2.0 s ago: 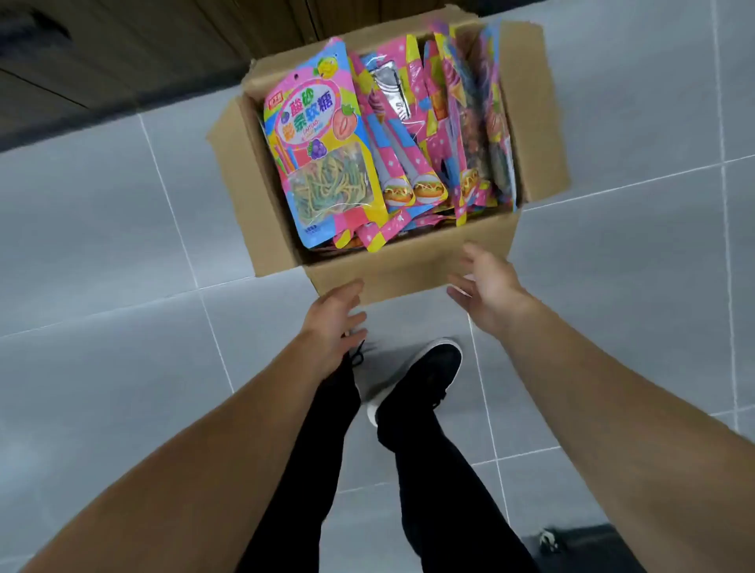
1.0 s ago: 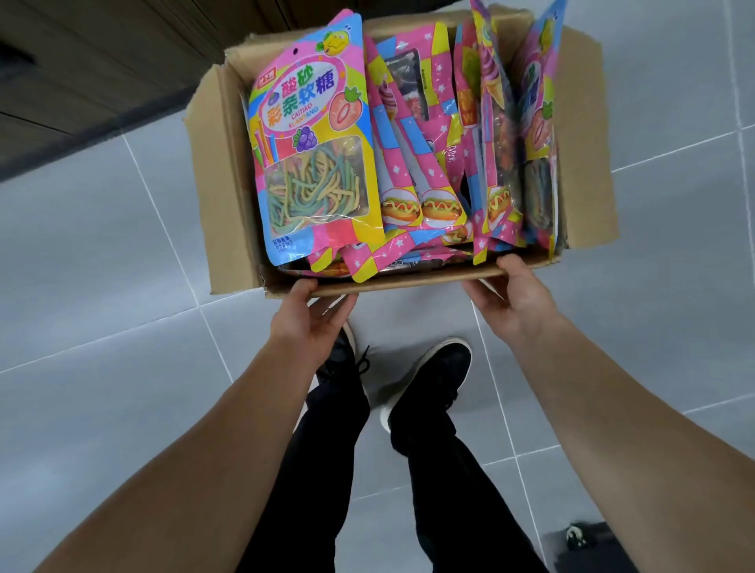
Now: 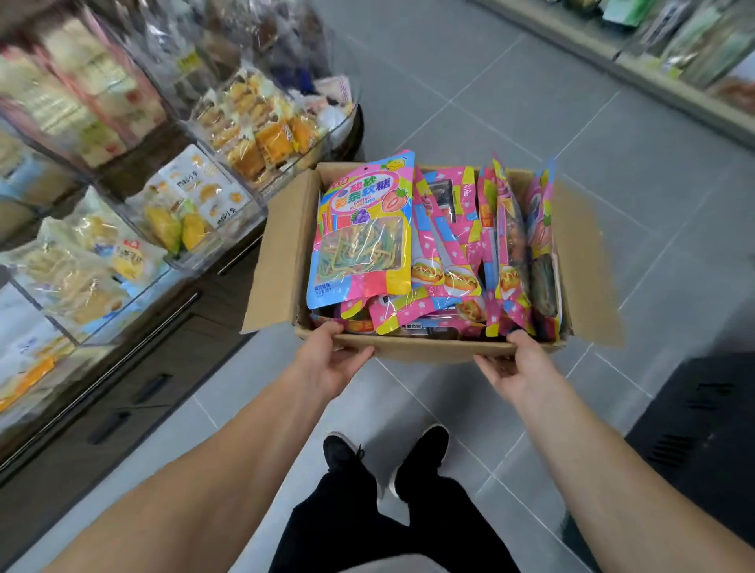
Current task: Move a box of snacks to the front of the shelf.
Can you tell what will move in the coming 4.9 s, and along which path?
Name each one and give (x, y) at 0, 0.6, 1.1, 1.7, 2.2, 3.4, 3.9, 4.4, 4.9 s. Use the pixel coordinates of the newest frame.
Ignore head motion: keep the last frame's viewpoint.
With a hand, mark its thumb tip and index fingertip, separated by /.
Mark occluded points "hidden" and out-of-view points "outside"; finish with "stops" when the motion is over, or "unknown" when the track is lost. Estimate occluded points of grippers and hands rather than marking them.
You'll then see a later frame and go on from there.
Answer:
open cardboard snack box: (432, 258) (503, 63) outside outside outside outside outside outside outside
left hand: (351, 327)/(351, 326) (419, 115)/(416, 115) outside outside outside outside outside outside outside
right hand: (500, 330)/(501, 335) (564, 131)/(567, 147) outside outside outside outside outside outside outside

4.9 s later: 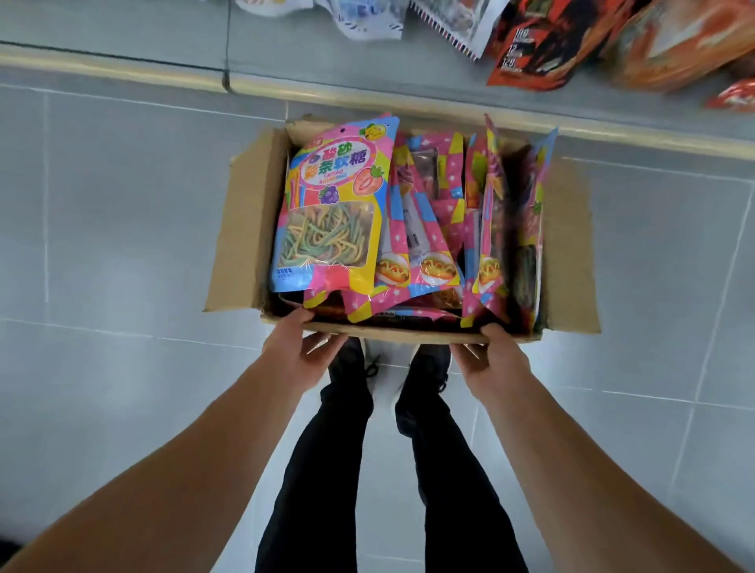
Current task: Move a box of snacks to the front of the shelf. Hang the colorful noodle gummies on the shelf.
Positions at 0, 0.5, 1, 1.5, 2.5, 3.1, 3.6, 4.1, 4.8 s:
open cardboard snack box: (406, 230) (397, 227) (389, 229) (389, 229) (389, 229) (389, 229) (389, 229) hidden hidden
colorful noodle gummy bag: (334, 207) (334, 207) (334, 207) (333, 202) (331, 169) hidden hidden hidden hidden
left hand: (322, 312)/(322, 313) (337, 292)/(338, 292) (347, 292)/(346, 291) (292, 242)/(298, 238) (261, 229)/(266, 215) unknown
right hand: (472, 326)/(473, 328) (439, 302)/(438, 303) (428, 297)/(426, 296) (360, 222)/(372, 232) (395, 205)/(390, 191) unknown

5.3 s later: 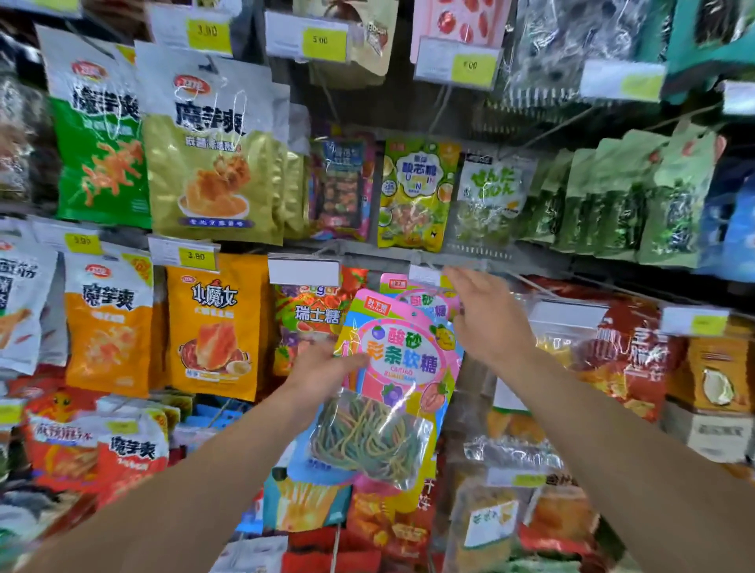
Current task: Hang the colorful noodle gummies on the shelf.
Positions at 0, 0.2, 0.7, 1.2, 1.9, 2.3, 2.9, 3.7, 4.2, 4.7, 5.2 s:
colorful noodle gummy bag: (383, 396) (392, 388) (422, 373) (421, 378) (416, 372) (414, 367) (415, 337) (421, 337) stops
left hand: (370, 356)/(368, 358) (381, 353)/(380, 358) (415, 330)/(404, 336) (409, 325)/(404, 334) (406, 333)/(395, 341) (400, 360)/(385, 350) (391, 385)/(376, 348) outside outside outside outside
right hand: (464, 313)/(448, 268) (457, 279)/(448, 267) (459, 265)/(454, 268) (459, 269)/(452, 266) (446, 370)/(460, 324) (436, 398)/(456, 352) (419, 399)/(440, 352) outside outside outside outside

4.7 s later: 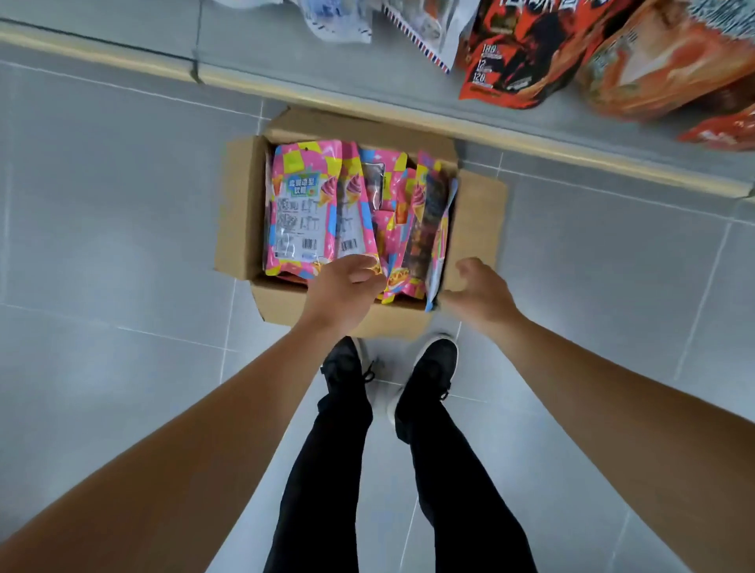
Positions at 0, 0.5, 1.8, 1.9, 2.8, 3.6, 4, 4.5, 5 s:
left hand: (382, 276)/(379, 260) (397, 277)/(393, 269) unknown
right hand: (444, 295)/(458, 272) (453, 278)/(450, 282) unknown

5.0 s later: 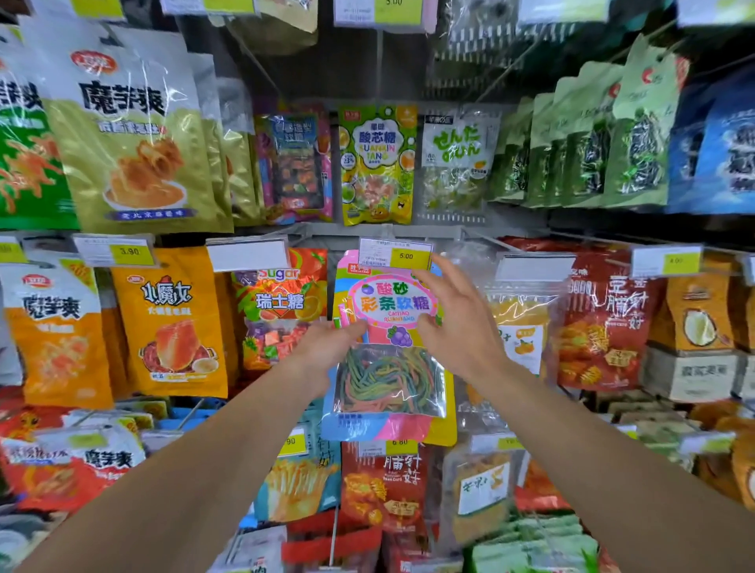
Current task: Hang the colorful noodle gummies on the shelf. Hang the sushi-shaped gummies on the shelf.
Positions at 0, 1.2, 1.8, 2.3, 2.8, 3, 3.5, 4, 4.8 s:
colorful noodle gummy bag: (390, 352) (399, 322) stops
left hand: (369, 313)/(343, 319) (328, 389)/(318, 362) outside outside outside outside outside outside outside
right hand: (423, 314)/(416, 272) (378, 416)/(391, 364) outside outside outside outside outside outside outside

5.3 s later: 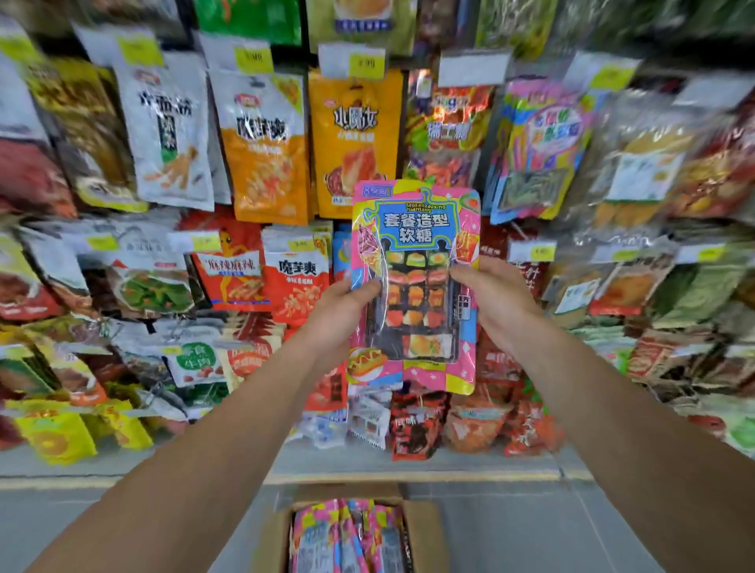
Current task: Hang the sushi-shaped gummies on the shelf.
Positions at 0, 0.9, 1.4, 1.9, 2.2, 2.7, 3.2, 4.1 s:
pink sushi gummy pack: (414, 287) (466, 99) (461, 38) outside outside outside outside outside
left hand: (387, 277)/(377, 280) (442, 21)/(451, 17) outside outside outside outside outside outside
right hand: (439, 266)/(441, 274) (514, 53)/(507, 71) outside outside outside outside outside outside

